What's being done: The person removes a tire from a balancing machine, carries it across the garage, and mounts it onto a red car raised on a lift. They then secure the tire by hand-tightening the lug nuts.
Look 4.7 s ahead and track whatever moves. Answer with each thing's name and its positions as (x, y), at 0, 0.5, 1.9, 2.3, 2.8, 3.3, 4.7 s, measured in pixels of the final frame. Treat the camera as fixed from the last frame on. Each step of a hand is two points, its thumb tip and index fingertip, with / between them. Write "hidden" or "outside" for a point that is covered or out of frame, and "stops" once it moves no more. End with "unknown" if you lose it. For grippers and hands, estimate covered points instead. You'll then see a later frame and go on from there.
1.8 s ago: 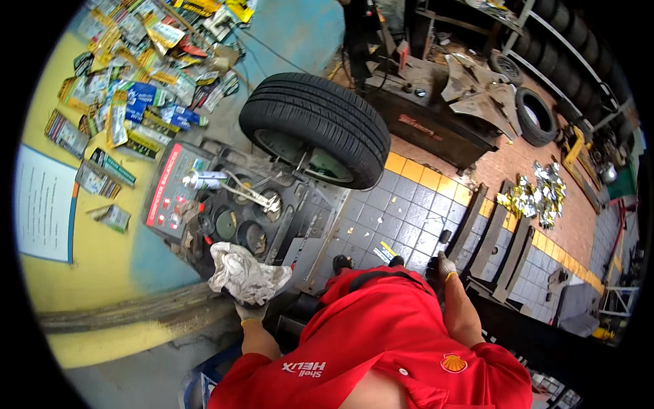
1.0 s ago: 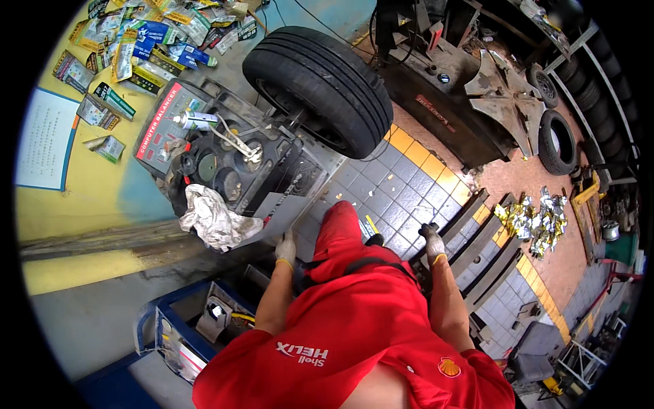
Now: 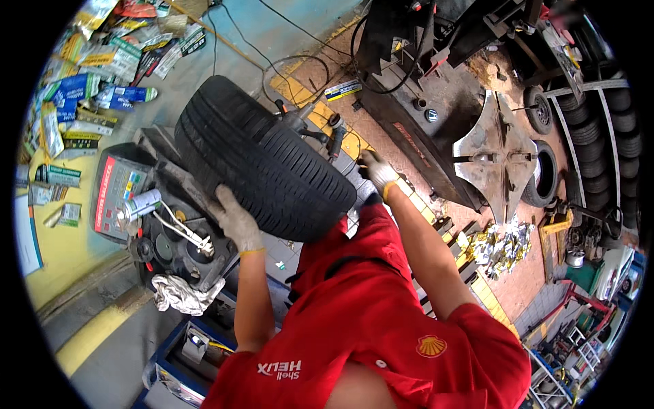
car wheel with black tire: (264, 164) (258, 162) (279, 144) (276, 135) (276, 154) (266, 172) (290, 140)
black balancer locking nut: (296, 121) (290, 130) (155, 236) (152, 253) stops
dark metal centering cone: hidden hidden hidden hidden hidden (285, 126) (144, 167)
left hand: (221, 186)/(205, 191) (203, 197)/(210, 192) (220, 171)/(220, 184) (239, 177)/(234, 173) (196, 196)/(217, 169) (218, 194)/(225, 180) (213, 167)/(226, 145)
right hand: (363, 150)/(360, 153) (297, 149)/(303, 148) (171, 232)/(164, 213) (154, 238)/(147, 236) (155, 106)/(148, 87) (292, 128)/(285, 126) (153, 176)/(141, 155)

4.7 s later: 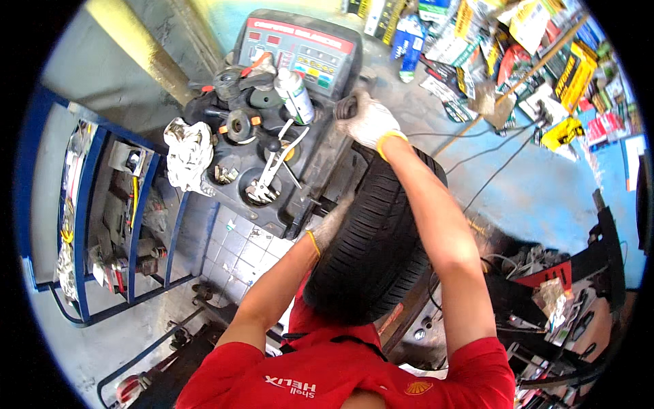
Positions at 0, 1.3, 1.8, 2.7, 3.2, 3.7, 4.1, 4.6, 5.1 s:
car wheel with black tire: (376, 237) (375, 233) (409, 260) (339, 332) (318, 365) (319, 349) (315, 350) (325, 362) (297, 373)
dark metal centering cone: (347, 106) (324, 111) (324, 111) hidden hidden hidden hidden hidden hidden
black Honda center cap: (419, 334) (419, 334) (419, 334) (419, 334) (419, 334) (419, 334) (422, 327) (333, 368) (290, 370)
left hand: (356, 194)/(377, 202) (367, 198)/(377, 202) (424, 217)/(431, 230) (385, 331)/(372, 328) (337, 352)/(327, 352) (380, 343)/(384, 332) (418, 328)/(428, 327) (326, 361)/(337, 372) (290, 368)/(290, 375)
right hand: (340, 124)/(358, 96) (349, 258)/(353, 244) (386, 272)/(390, 261) (310, 332)/(308, 320) (301, 382)/(289, 374) (290, 359)/(284, 355) (284, 359)/(280, 356) (298, 358)/(292, 360) (297, 366)/(289, 370)

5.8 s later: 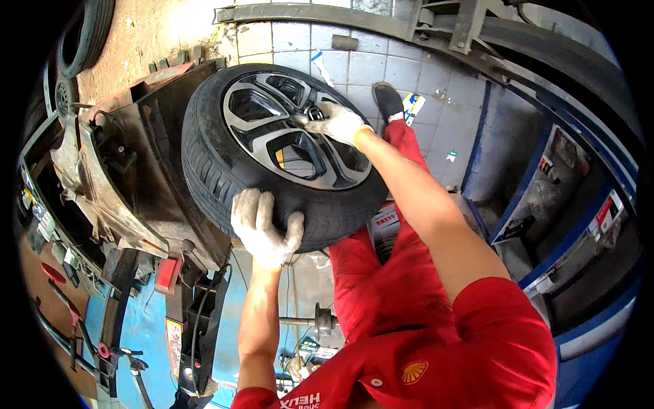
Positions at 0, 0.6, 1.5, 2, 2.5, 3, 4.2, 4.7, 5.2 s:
car wheel with black tire: (284, 155) (275, 151) (274, 148) (251, 148) (288, 85) outside hidden hidden hidden
black Honda center cap: (314, 112) (300, 130) (295, 123) hidden hidden hidden hidden hidden hidden
left hand: (293, 214)/(269, 191) (290, 235)/(275, 218) (287, 232)/(276, 214) (201, 215)/(196, 199) (257, 167)/(270, 158) (148, 31)/(184, 35) unknown
right hand: (308, 129)/(317, 114) (294, 129)/(303, 127) (325, 121)/(323, 104) (330, 223)/(340, 176) (330, 132)/(374, 103) outside unknown

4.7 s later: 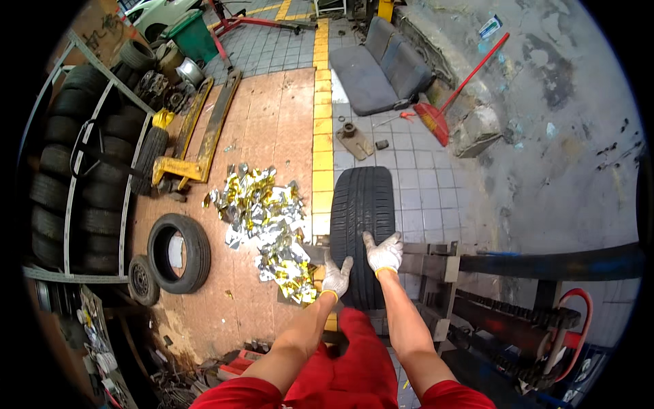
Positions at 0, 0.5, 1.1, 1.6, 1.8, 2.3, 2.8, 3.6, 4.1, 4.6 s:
car wheel with black tire: (363, 233) (337, 196) (292, 107) (271, 73) (265, 56) (256, 27) (259, 15) (266, 14) (268, 4) outside
left hand: (351, 258)/(326, 248) (308, 190)/(291, 200) (208, 151)/(210, 161) (219, 100)/(218, 111) (238, 71)/(235, 80) (253, 30)/(246, 34) (254, 13)/(244, 16) (252, 21)/(259, 24) (256, 6)/(261, 12) outside
right hand: (367, 235)/(402, 234) (367, 200)/(374, 194) (320, 88)/(334, 93) (294, 74)/(303, 83) (280, 55)/(291, 61) (261, 33)/(273, 33) (257, 14)/(267, 12) (269, 3)/(270, 10) outside/(275, 4) outside

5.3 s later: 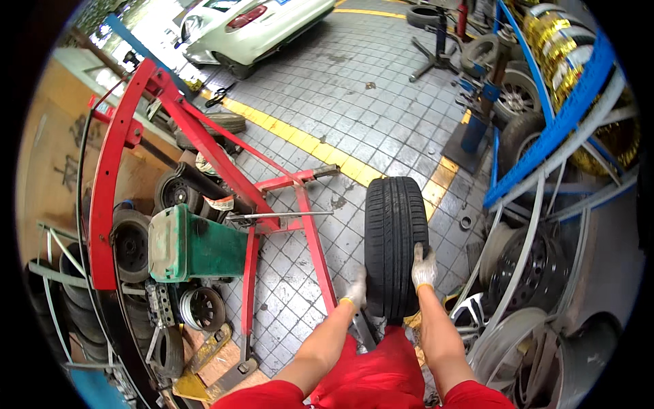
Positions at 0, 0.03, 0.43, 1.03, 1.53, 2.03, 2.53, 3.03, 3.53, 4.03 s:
car wheel with black tire: (395, 246) (399, 242) (404, 199) (394, 160) (402, 110) (404, 79) (396, 55) (391, 38) (391, 12) (392, 2)
left hand: (362, 264)/(364, 273) (368, 262)/(366, 269) (375, 225)/(380, 235) (379, 157)/(366, 169) (395, 123)/(380, 132) (327, 92)/(322, 104) (316, 48)/(312, 57) (308, 38)/(303, 45) (329, 7)/(327, 11) outside
right hand: (421, 245)/(432, 247) (420, 239)/(433, 241) (415, 187)/(441, 183) (428, 195)/(434, 201) (421, 106)/(428, 113) (421, 70)/(435, 80) (411, 54)/(416, 66) (416, 29)/(419, 40) (402, 2)/(409, 9) outside/(407, 2)

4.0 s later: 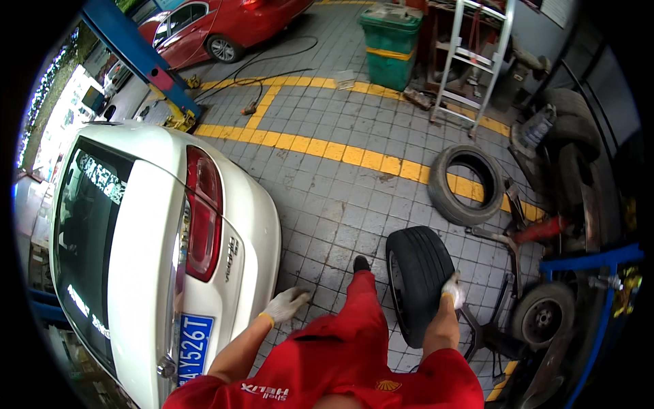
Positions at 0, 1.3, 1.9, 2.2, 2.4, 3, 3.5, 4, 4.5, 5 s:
car wheel with black tire: (420, 284) (323, 87) (286, 62) (275, 59) (267, 53) (248, 43) (244, 46) stops
yellow air hose: hidden (215, 2) (215, 2) (215, 2) (215, 2) (215, 2) (215, 2) (209, 70) (205, 58) (190, 70)
left hand: (307, 295)/(305, 291) (234, 94)/(232, 103) (203, 110)/(203, 116) (191, 85)/(192, 92) (190, 84)/(190, 90) (188, 59)/(188, 64) (177, 64)/(178, 68) (179, 58)/(178, 61) (181, 51)/(180, 53) (176, 60)/(175, 62)
right hand: (457, 272)/(459, 288) (337, 67)/(346, 75) (293, 45)/(302, 51) (284, 41)/(291, 48) (274, 37)/(282, 43) (249, 38)/(260, 34) (245, 41)/(255, 38) stops

